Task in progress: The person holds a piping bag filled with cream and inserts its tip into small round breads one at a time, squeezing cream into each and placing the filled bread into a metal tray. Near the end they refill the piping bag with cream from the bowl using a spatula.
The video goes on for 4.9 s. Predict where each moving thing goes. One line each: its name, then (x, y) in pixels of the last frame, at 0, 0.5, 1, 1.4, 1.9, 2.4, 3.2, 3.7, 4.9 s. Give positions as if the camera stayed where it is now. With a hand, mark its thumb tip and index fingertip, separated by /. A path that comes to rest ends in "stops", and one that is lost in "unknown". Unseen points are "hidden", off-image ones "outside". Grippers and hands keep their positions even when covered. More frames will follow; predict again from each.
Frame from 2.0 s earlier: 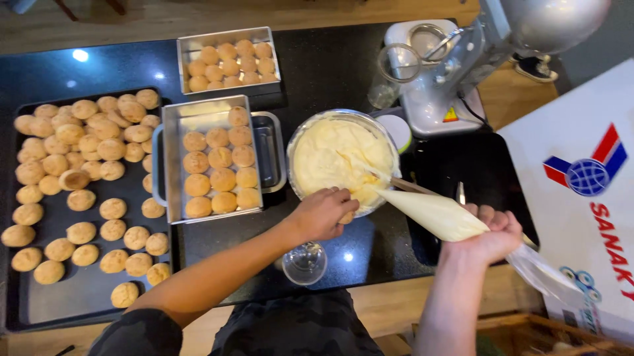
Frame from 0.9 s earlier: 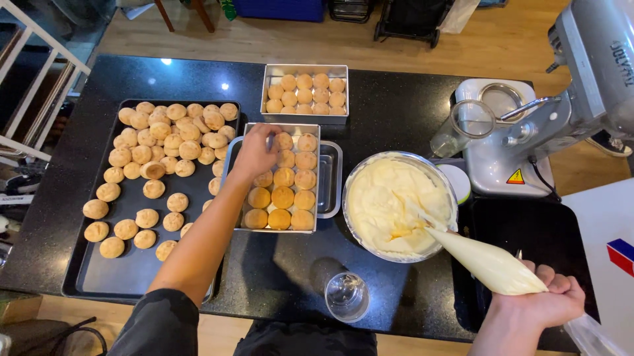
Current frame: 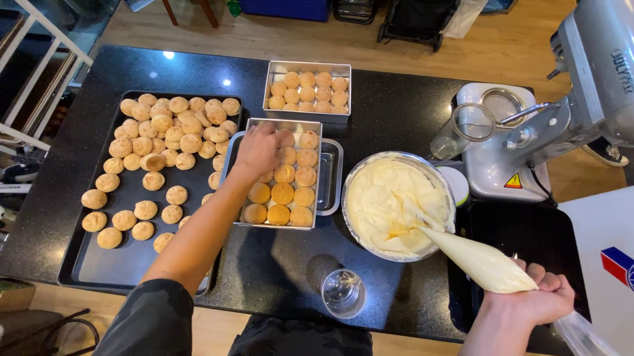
piping bag of cream: (487, 265) (485, 266) (486, 269) (486, 272) (484, 267) (477, 261) (477, 261) (483, 263) (402, 197)
small round bread: (284, 138) (279, 139) (268, 137) (266, 137) (265, 140) stops
left hand: (274, 151)/(288, 132) (273, 149)/(284, 129) (267, 139)/(261, 131) (259, 138)/(261, 134) (260, 152)/(259, 149) (262, 171)/(259, 153) (264, 165)/(257, 154) (255, 149)/(259, 134) (431, 152)/(437, 163)
right hand: (562, 278)/(545, 291) (561, 279)/(543, 291) (561, 283)/(544, 296) (562, 288)/(545, 300) (557, 282)/(540, 294) (547, 272)/(535, 285) (547, 274)/(533, 285) (556, 277)/(539, 289) (401, 191)/(399, 173)

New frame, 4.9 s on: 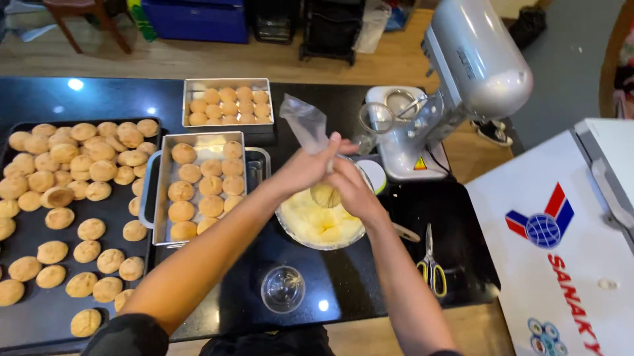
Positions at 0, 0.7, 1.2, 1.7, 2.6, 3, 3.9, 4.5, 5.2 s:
piping bag of cream: (325, 186) (374, 182) (376, 205) (377, 221) (421, 258) (390, 235) (395, 232) (391, 227) (388, 226)
small round bread: (51, 276) (51, 276) (51, 276) (55, 274) (224, 212) (323, 212) (329, 220) stops
left hand: (339, 140)/(349, 150) (385, 212)/(390, 188) (98, 208)/(84, 200) (39, 272)/(25, 269) (214, 213)/(215, 204) (310, 210)/(319, 197) (328, 230)/(330, 206) stops
right hand: (325, 181)/(321, 165) (358, 178)/(365, 168) unknown

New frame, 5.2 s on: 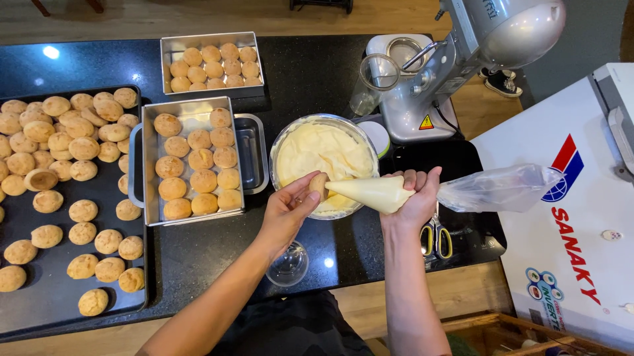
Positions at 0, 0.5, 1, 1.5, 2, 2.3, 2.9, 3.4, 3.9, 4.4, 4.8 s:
piping bag of cream: (380, 194) (379, 195) (379, 196) (381, 193) (386, 202) (417, 212) (421, 216) (421, 218) (418, 215) stops
small round bread: (319, 186) (319, 187) (318, 187) (320, 185) (324, 189) (332, 196) (339, 218) (223, 149) (193, 121) (200, 127) (197, 127)
left hand: (316, 196)/(319, 173) (316, 196)/(320, 174) (316, 195)/(319, 174) (323, 204)/(319, 173) (326, 205)/(323, 178) (333, 210)/(333, 183) (332, 230)/(337, 212) (227, 162)/(230, 148) (201, 136)/(180, 118) (211, 134)/(184, 121) (209, 129)/(175, 119)
right hand: (442, 169)/(419, 194) (443, 169)/(418, 193) (442, 170)/(419, 194) (442, 174)/(419, 193) (441, 186)/(424, 203) (480, 206)/(457, 222) (483, 214)/(460, 228) (478, 212)/(458, 222) (473, 210)/(456, 227) (467, 206)/(451, 219) (467, 206)/(450, 222)

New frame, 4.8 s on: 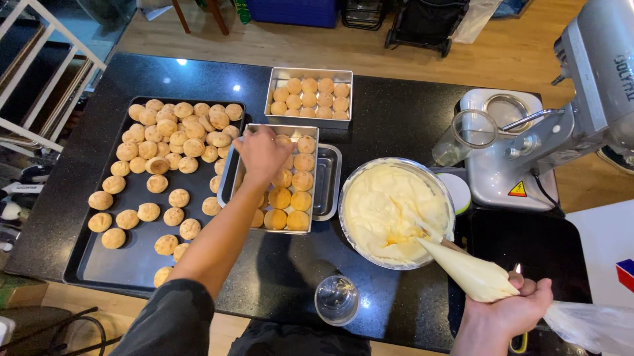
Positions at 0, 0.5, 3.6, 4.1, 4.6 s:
piping bag of cream: (480, 277) (479, 276) hidden hidden (478, 244)
small round bread: (283, 142) (320, 58) stops
small round bread: (178, 198) (178, 198) (178, 198) (178, 198) (187, 177)
left hand: (293, 146)/(267, 133) (274, 151)/(284, 135) (181, 185)/(171, 177) (191, 182)/(182, 171) (190, 176)/(184, 170)

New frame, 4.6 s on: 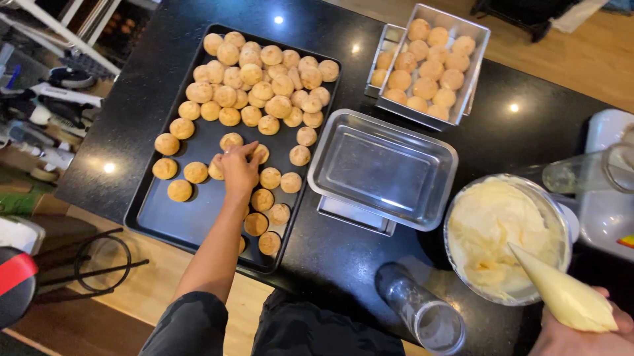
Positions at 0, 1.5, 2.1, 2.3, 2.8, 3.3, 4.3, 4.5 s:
piping bag of cream: (573, 300) (594, 327) (593, 329) (597, 329) (589, 328) (581, 324) (601, 347) (602, 352)
small round bread: (259, 153) (515, 272) (520, 274) (520, 274) (519, 274) (513, 271) (503, 289) (498, 289)
left hand: (263, 153)/(256, 145) (532, 302)/(528, 267) (540, 305)/(535, 270) (540, 303)/(535, 268) (540, 302)/(536, 270) (534, 299)/(528, 265) (515, 313)/(530, 292) (511, 315)/(521, 293)

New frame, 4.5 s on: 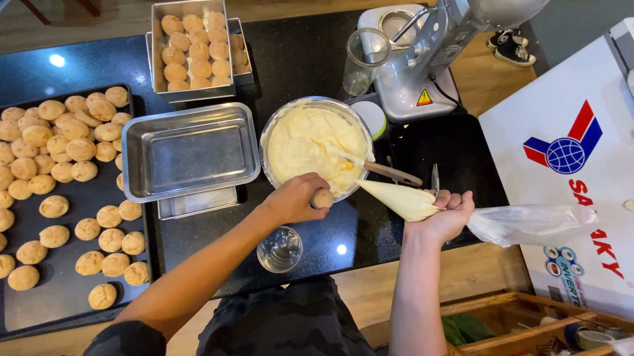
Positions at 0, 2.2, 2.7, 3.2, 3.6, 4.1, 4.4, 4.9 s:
piping bag of cream: (408, 202) (410, 182) (355, 181) (348, 196) (346, 195) (345, 195) (347, 195) (359, 191)
small round bread: (322, 199) (244, 174) stops
small round bread: (87, 229) (75, 233) (179, 178) (263, 187) (275, 190) (280, 191) (282, 190) (295, 184)
left hand: (324, 211)/(326, 191) (85, 229)/(75, 228) (180, 183)/(178, 172) (257, 195)/(265, 170) (277, 198)/(282, 174) (283, 198)/(287, 176) (283, 198)/(288, 175) (300, 193)/(299, 172)
right hand: (473, 195)/(452, 212) (457, 160)/(444, 177) (409, 155)/(392, 180) (423, 158)/(398, 192) (417, 149)/(398, 188) (408, 150)/(395, 187) (406, 150)/(395, 185) (421, 162)/(405, 185)

